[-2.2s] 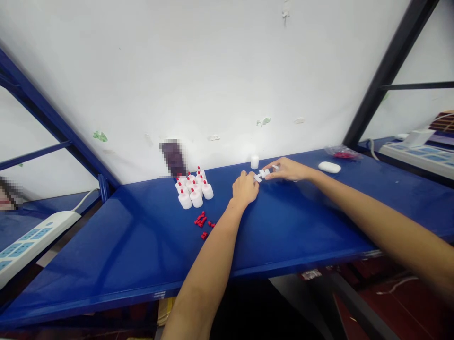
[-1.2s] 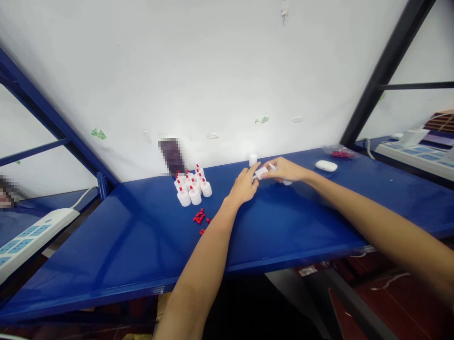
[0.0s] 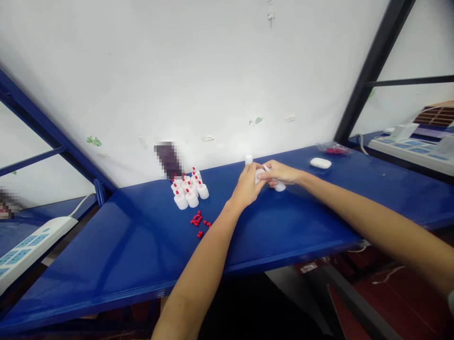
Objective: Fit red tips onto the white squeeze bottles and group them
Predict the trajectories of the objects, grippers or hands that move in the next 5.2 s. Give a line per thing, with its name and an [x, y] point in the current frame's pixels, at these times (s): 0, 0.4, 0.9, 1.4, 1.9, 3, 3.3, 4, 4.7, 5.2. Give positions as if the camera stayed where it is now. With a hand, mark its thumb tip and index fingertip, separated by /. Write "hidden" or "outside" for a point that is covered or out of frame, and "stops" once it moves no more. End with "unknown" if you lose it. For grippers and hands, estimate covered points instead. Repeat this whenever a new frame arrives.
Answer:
stack of white nozzle caps: [279, 185] [269, 171] [265, 174] [261, 179] [235, 198] [224, 210] [226, 211] [231, 215] [227, 201] [227, 200]
stack of white nozzle caps: [259, 176] [251, 173] [244, 171] stops
white nozzle cap with red tip: hidden hidden hidden hidden hidden [214, 211] [215, 213] [194, 215] [175, 217] [172, 217]
left hand: [268, 178]/[265, 169] [251, 180]/[249, 171] [252, 164]/[245, 158] [205, 202]/[208, 205] [195, 213]/[203, 211] [212, 215]/[213, 213] [213, 216]/[216, 214] [222, 223]/[226, 221] [182, 211]/[182, 207] [192, 219]/[196, 220]
right hand: [257, 178]/[263, 179] [261, 159]/[260, 164] [254, 168]/[254, 167] [249, 179]/[255, 184] [228, 192]/[224, 194] [219, 214]/[216, 214] [220, 214]/[221, 216] [218, 222]/[231, 223] [222, 203]/[220, 206] [223, 206]/[219, 202]

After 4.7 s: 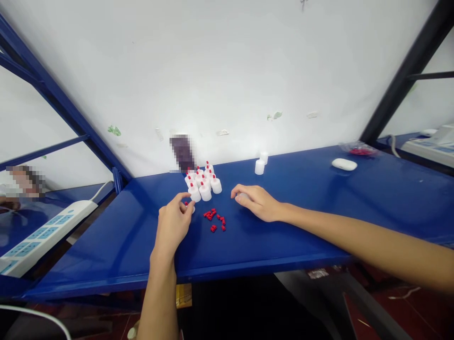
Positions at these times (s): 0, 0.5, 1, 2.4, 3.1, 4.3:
stack of white nozzle caps: [241, 196] [241, 196] [243, 207] [245, 204] [245, 205] [238, 203]
white nozzle cap with red tip: hidden hidden [238, 207] [187, 204] [187, 201] hidden
left hand: [195, 203]/[194, 199] [205, 212]/[208, 213] [236, 211]/[239, 207] [189, 202]/[188, 202] [187, 205]/[185, 198] [207, 214]/[215, 210]
right hand: [236, 198]/[233, 201] [236, 201]/[232, 198] [238, 213]/[242, 217] [235, 206]/[230, 206] stops

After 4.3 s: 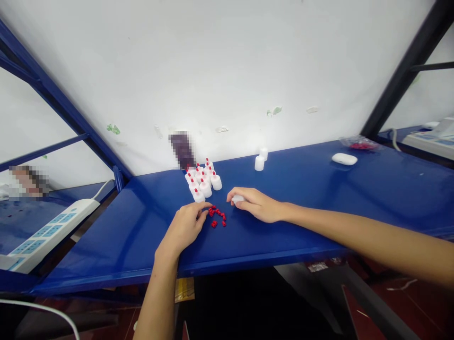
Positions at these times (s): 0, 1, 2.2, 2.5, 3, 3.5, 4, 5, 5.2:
stack of white nozzle caps: [238, 199] [240, 203] [248, 211] [244, 200] [243, 199] [243, 200] [243, 201] [246, 200] [247, 199]
white nozzle cap with red tip: hidden [236, 204] [203, 193] [195, 190] [195, 190] [195, 191] [195, 187] hidden hidden
left hand: [208, 210]/[215, 206] [231, 211]/[234, 206] [241, 220]/[247, 217] [200, 191]/[199, 191] [198, 188]/[194, 190] [197, 187]/[193, 190] [197, 187]/[192, 180] [212, 205]/[216, 206] [217, 201]/[218, 200]
right hand: [236, 203]/[228, 204] [238, 207]/[232, 208] [238, 220]/[240, 214] [235, 203]/[230, 196] [233, 204]/[229, 199] [233, 204]/[229, 200] [233, 205]/[228, 201] [239, 190]/[237, 206] [239, 188]/[239, 203]

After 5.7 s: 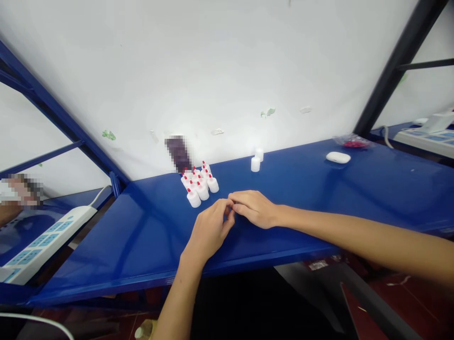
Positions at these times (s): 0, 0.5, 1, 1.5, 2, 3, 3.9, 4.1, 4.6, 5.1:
stack of white nozzle caps: [255, 164] [255, 164] [255, 164] [255, 164] [255, 164] [254, 166] [238, 197] [239, 200] [232, 208] [235, 210]
left hand: [232, 213]/[234, 210] [242, 216]/[245, 215] [238, 214]/[242, 211] [236, 211]/[239, 212] [197, 204]/[199, 203] [208, 210]/[209, 214] [221, 216]/[223, 216] [221, 215]/[224, 215] [221, 213]/[224, 211] [227, 214]/[231, 213]
right hand: [233, 206]/[239, 211] [240, 215]/[243, 217] [238, 210]/[238, 215] [232, 206]/[229, 210] [258, 128]/[255, 137] [252, 151]/[249, 154] [231, 208]/[239, 203] [232, 200]/[234, 203] [227, 212]/[224, 212] [225, 216]/[235, 215]

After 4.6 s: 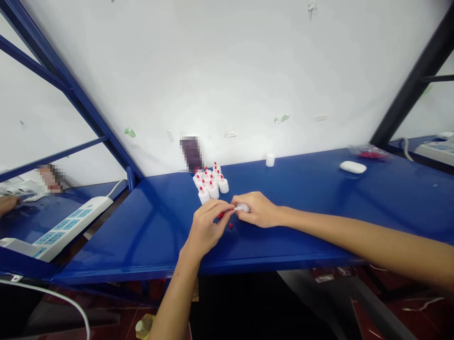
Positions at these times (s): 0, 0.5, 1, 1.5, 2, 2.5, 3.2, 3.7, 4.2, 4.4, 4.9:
stack of white nozzle caps: [243, 208] [246, 209] [245, 205] [249, 194] hidden hidden hidden hidden hidden [258, 193] [227, 194]
white nozzle cap with red tip: [237, 209] [241, 209] [226, 205] [214, 201] [216, 201] hidden hidden hidden hidden hidden hidden
left hand: [232, 211]/[235, 210] [238, 214]/[241, 213] [237, 210]/[242, 207] [210, 200]/[213, 195] [221, 203]/[223, 195] [226, 205]/[226, 209] [229, 208]/[230, 212] [230, 208]/[230, 214] [202, 198]/[208, 204] [197, 197]/[205, 203] [210, 198]/[212, 193]
right hand: [237, 212]/[234, 211] [236, 215]/[244, 215] [233, 209]/[245, 211] [242, 184]/[245, 197] [244, 192]/[257, 200] [254, 216]/[274, 208] [256, 209]/[273, 209] [256, 208]/[271, 210] [255, 203]/[264, 210] [252, 184]/[251, 192] [222, 183]/[224, 193]

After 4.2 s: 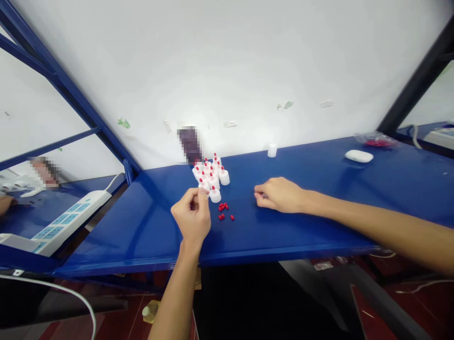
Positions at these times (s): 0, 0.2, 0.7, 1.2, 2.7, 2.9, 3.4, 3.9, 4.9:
stack of white nozzle caps: hidden [261, 184] [229, 185] [226, 188] hidden [241, 198] [239, 206] [245, 206] [244, 197]
white nozzle cap with red tip: hidden hidden hidden hidden hidden hidden [235, 206] [240, 206] [235, 196]
left hand: [203, 190]/[209, 196] [197, 189]/[205, 195] [211, 190]/[213, 185] [207, 187]/[209, 183] [218, 219]/[222, 214] [222, 219]/[222, 219] [226, 210]/[228, 210] [235, 210]/[240, 204] [229, 199]/[229, 195]
right hand: [257, 195]/[266, 201] [254, 175]/[253, 183] [223, 175]/[225, 184] [217, 176]/[218, 187] [233, 202]/[235, 205] [233, 203]/[235, 205] [238, 213]/[236, 208] [235, 212]/[238, 210] [235, 204]/[231, 194]

